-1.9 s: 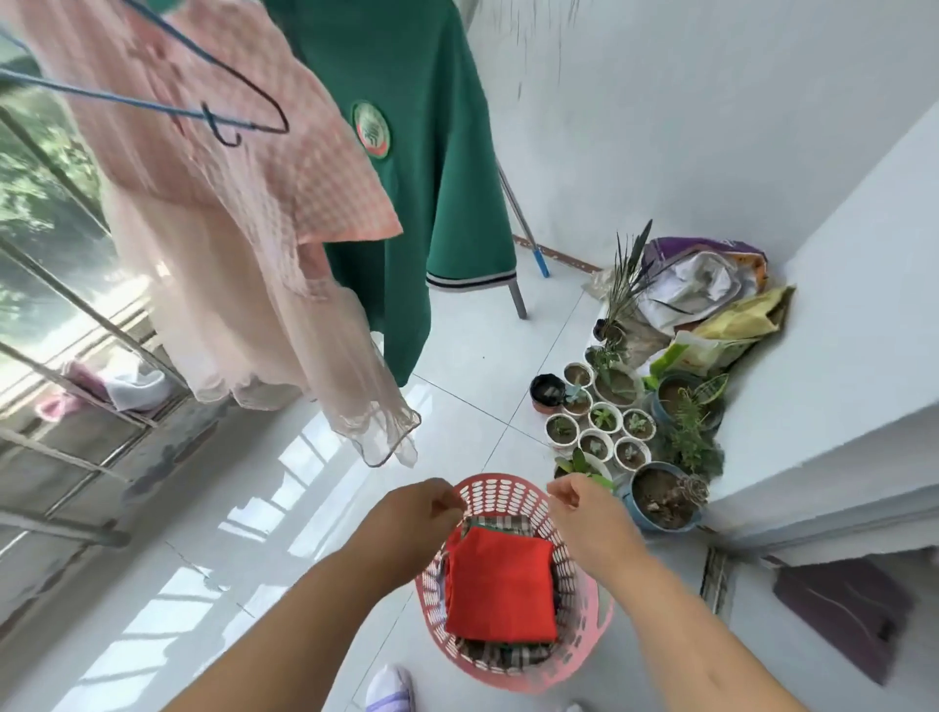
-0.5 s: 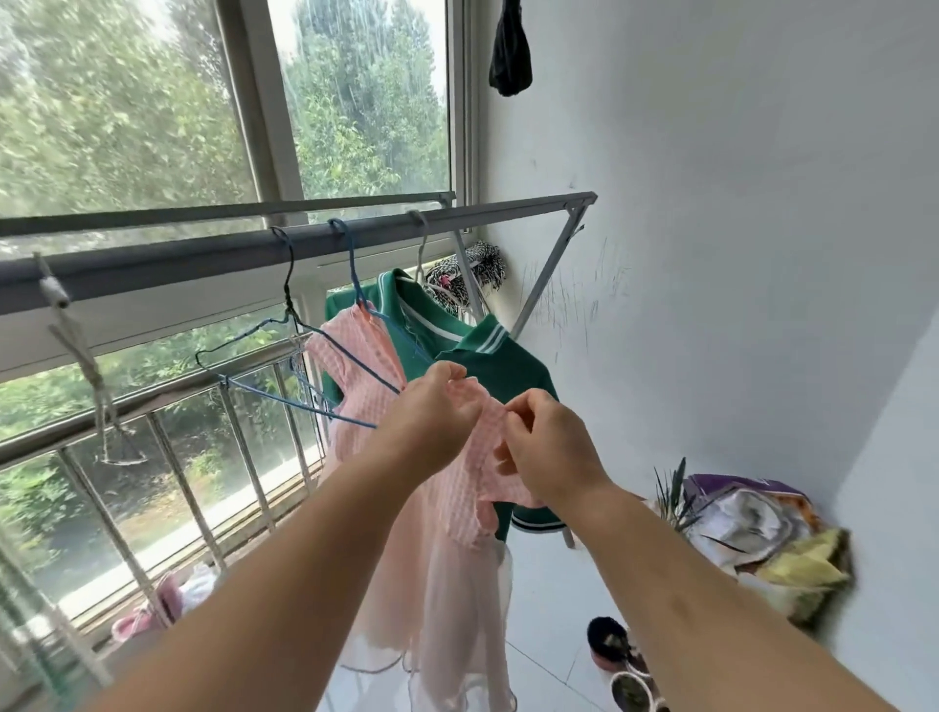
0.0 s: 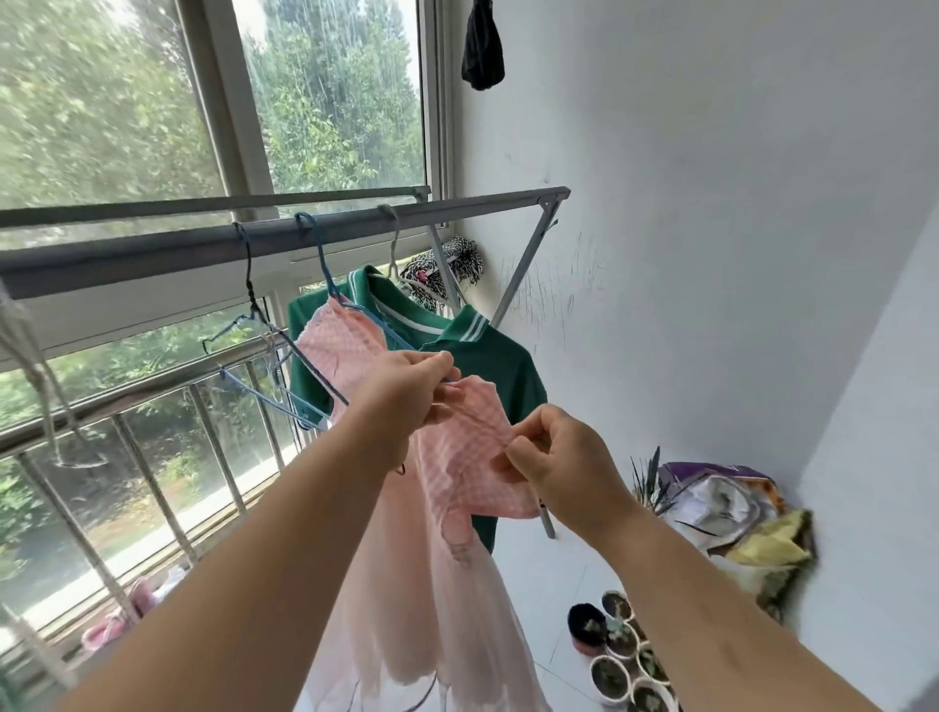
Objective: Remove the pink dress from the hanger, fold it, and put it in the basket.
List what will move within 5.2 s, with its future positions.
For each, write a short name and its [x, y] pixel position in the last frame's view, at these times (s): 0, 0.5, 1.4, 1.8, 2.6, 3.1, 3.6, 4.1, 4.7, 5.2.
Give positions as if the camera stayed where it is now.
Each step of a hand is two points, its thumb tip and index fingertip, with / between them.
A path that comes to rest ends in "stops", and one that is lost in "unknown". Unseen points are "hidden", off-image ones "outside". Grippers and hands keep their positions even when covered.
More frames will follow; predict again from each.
pink gingham dress: [425, 514] [431, 519] [429, 516] [433, 522] [416, 535] [408, 544] [426, 532] [412, 548] [410, 551] [412, 559]
blue clothes hanger: [374, 323] [377, 323] [373, 319] [381, 320] [468, 367] [460, 360] [453, 351] [468, 348] [463, 356] [424, 374]
left hand: [447, 358]/[458, 375] [448, 350]/[457, 361] [445, 338]/[460, 350] [447, 340]/[462, 351] [441, 317]/[462, 328] [430, 310]/[458, 323] [417, 302]/[449, 313] [432, 298]/[452, 308] [421, 307]/[452, 319] [391, 323]/[427, 330]
right hand: [505, 440]/[511, 445] [492, 468]/[515, 474] [474, 401]/[501, 414] [488, 443]/[520, 442] [470, 460]/[479, 446] [466, 466]/[471, 449] [488, 437]/[507, 444] [491, 452]/[504, 468] [480, 474]/[498, 474] [452, 469]/[438, 461]

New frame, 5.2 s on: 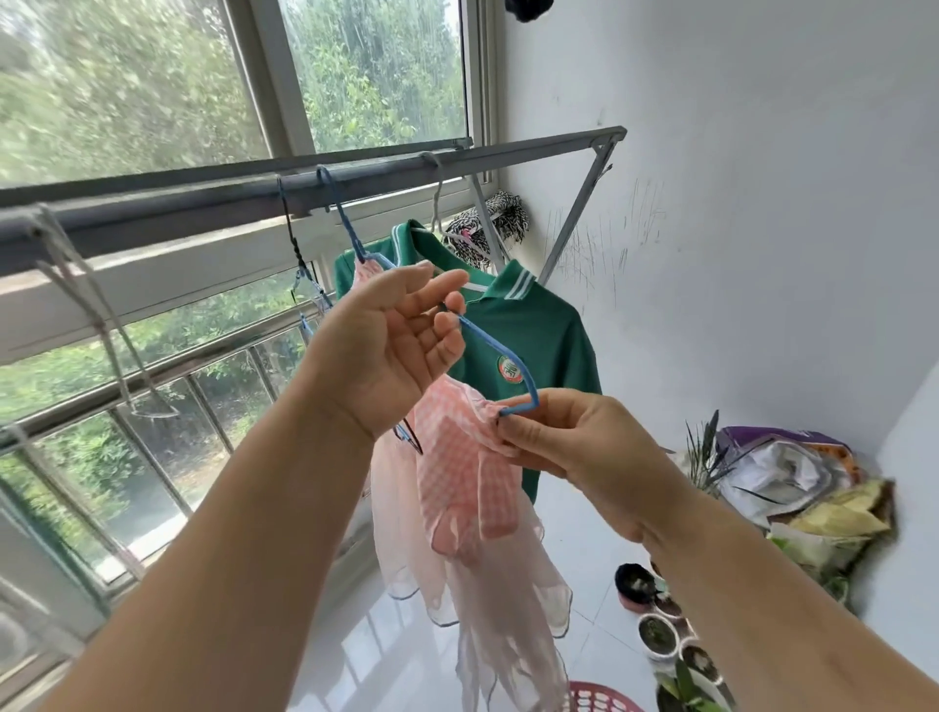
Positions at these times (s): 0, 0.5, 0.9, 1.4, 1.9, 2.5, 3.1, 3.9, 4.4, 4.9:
pink gingham dress: [462, 514] [441, 523] [442, 523] [503, 538] [553, 555] [619, 582] [598, 655] [617, 659] [600, 672] [574, 648]
blue clothes hanger: [472, 329] [455, 305] [513, 238] [507, 243] [402, 263] [384, 351] stops
left hand: [439, 271]/[476, 280] [408, 253]/[456, 252] [438, 204]/[478, 202] [397, 150]/[427, 135] [481, 280]/[499, 273] [575, 440]/[575, 458] [588, 473]/[596, 501] [514, 502]/[498, 486] [581, 502]/[592, 526] [569, 489]/[573, 509]
right hand: [505, 425]/[490, 417] [509, 409]/[508, 426] [465, 435]/[478, 424] [562, 442]/[550, 451] [594, 431]/[583, 442] [653, 436]/[649, 431] [648, 566]/[650, 566] [620, 578]/[612, 563] [586, 594]/[598, 573] [589, 564]/[587, 570]

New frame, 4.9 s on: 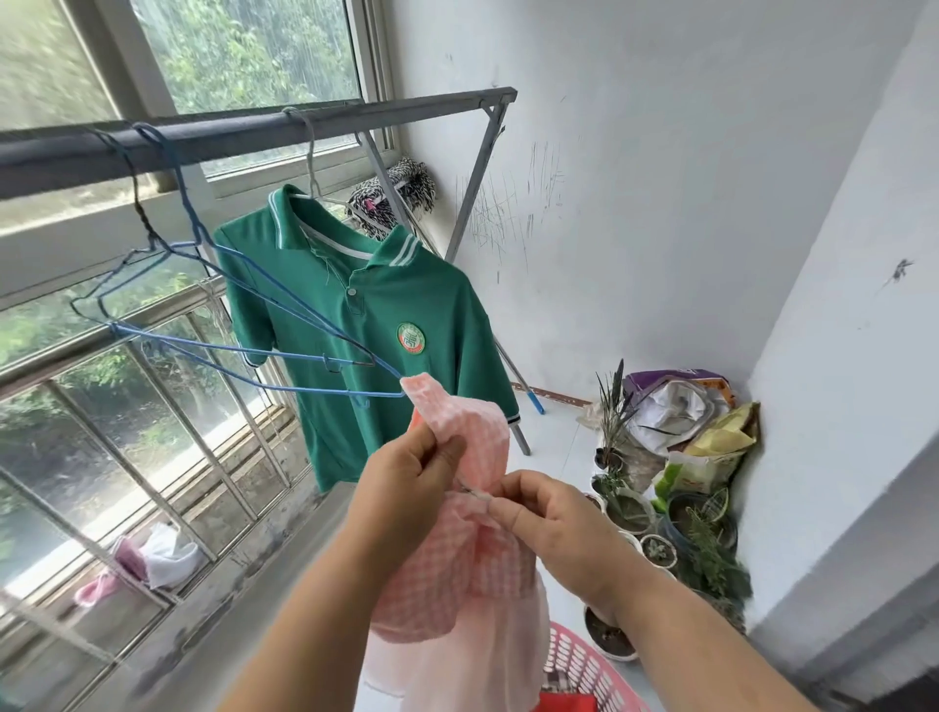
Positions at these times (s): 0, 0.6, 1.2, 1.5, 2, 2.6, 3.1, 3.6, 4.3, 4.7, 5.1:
pink gingham dress: [469, 580] [509, 583] [503, 582] [491, 591] [499, 584] [496, 568] [460, 550] [486, 562] [490, 574] [492, 566] [541, 561]
left hand: [460, 438]/[464, 456] [505, 485]/[483, 486] [463, 474]/[451, 493] [396, 469]/[395, 491] [417, 459]/[432, 482] [471, 429]/[463, 422] [444, 393]/[436, 394] [457, 424]/[428, 375] [491, 440]/[493, 400] [459, 453]/[431, 412] [413, 475]/[432, 473]
right hand: [479, 502]/[479, 509] [498, 483]/[491, 486] [491, 496]/[500, 507] [489, 508]/[498, 515] [521, 468]/[516, 474] [524, 458]/[535, 462] [500, 445]/[490, 461] [532, 425]/[524, 435] [474, 466]/[490, 415] [487, 429]/[487, 445] [546, 404]/[555, 430]

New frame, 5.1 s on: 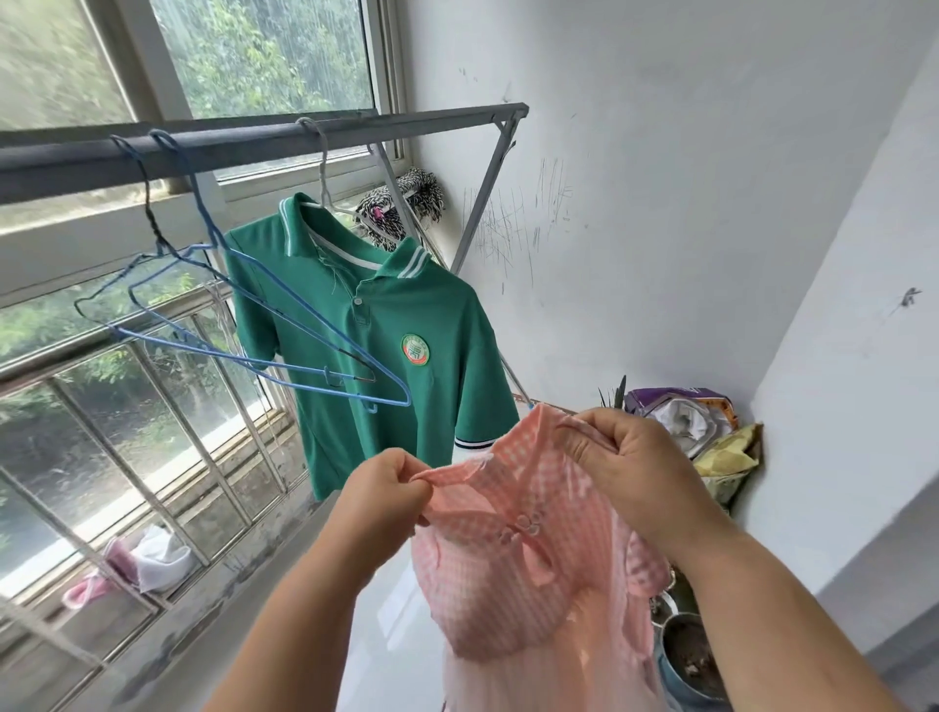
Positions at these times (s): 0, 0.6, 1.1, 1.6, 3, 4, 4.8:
pink gingham dress: [543, 587] [560, 579] [529, 586] [516, 599] [494, 609] [530, 557] [548, 534]
left hand: [414, 491]/[433, 490] [448, 513]/[463, 494] [452, 431]/[434, 454] [472, 434]/[429, 480] [515, 456]/[509, 481] [481, 477]/[476, 444] [505, 537]/[503, 511]
right hand: [553, 426]/[561, 453] [589, 414]/[582, 422] [591, 419]/[597, 449] [568, 426]/[577, 449] [495, 498]/[491, 446] [578, 394]/[571, 379] [576, 321]/[569, 306]

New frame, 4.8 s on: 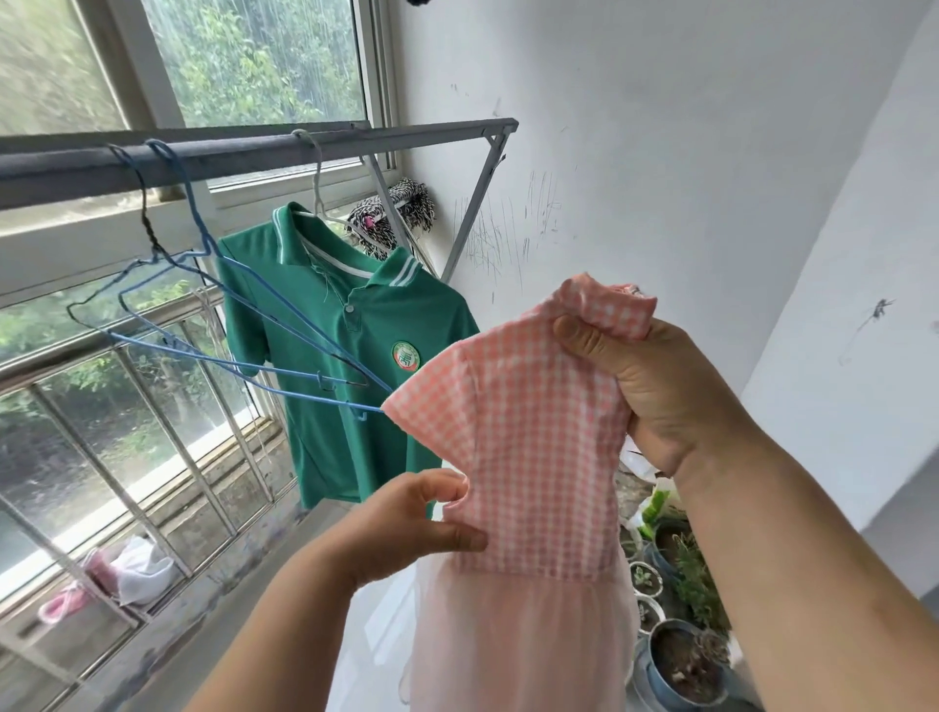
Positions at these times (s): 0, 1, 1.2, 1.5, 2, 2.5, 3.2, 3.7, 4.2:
pink gingham dress: [536, 536] [483, 607] [480, 618] [518, 642] [574, 691] [545, 637] [528, 690] outside [533, 693]
left hand: [495, 540]/[492, 515] [441, 497]/[445, 497] [455, 505]/[456, 513] [498, 591]/[500, 557] [524, 612]/[536, 616] [522, 621]/[527, 629] [534, 644]/[537, 658] outside [556, 658]/[561, 703]
right hand: [562, 330]/[556, 316] [513, 545]/[519, 520] [514, 587]/[534, 528] [543, 602]/[560, 589] [585, 631]/[583, 617] [569, 668]/[569, 635] outside/[523, 705] outside [575, 698]/[547, 672]

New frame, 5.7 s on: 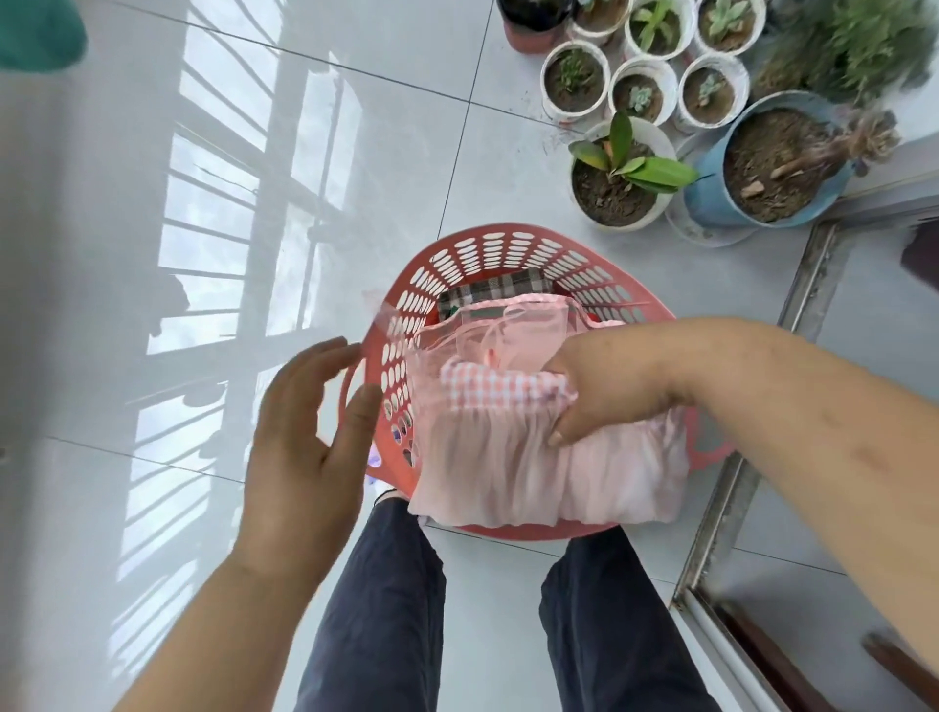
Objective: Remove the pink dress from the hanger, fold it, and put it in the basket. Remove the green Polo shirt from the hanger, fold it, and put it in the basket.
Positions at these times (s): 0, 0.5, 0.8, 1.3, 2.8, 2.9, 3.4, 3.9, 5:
pink gingham dress: [528, 426] [533, 443] [531, 424] [522, 403] [516, 388] [516, 388] [516, 388] [516, 388] hidden
left hand: [372, 382]/[369, 352] [489, 345]/[526, 384] [454, 368]/[501, 387] [448, 373]/[449, 390] [556, 446]/[559, 391] [553, 451]/[564, 404] unknown
right hand: [543, 445]/[550, 415] [564, 497]/[566, 475] [551, 418]/[556, 391] [565, 329]/[559, 291] [628, 477]/[608, 455] [648, 480]/[623, 455] [804, 488]/[752, 466] unknown

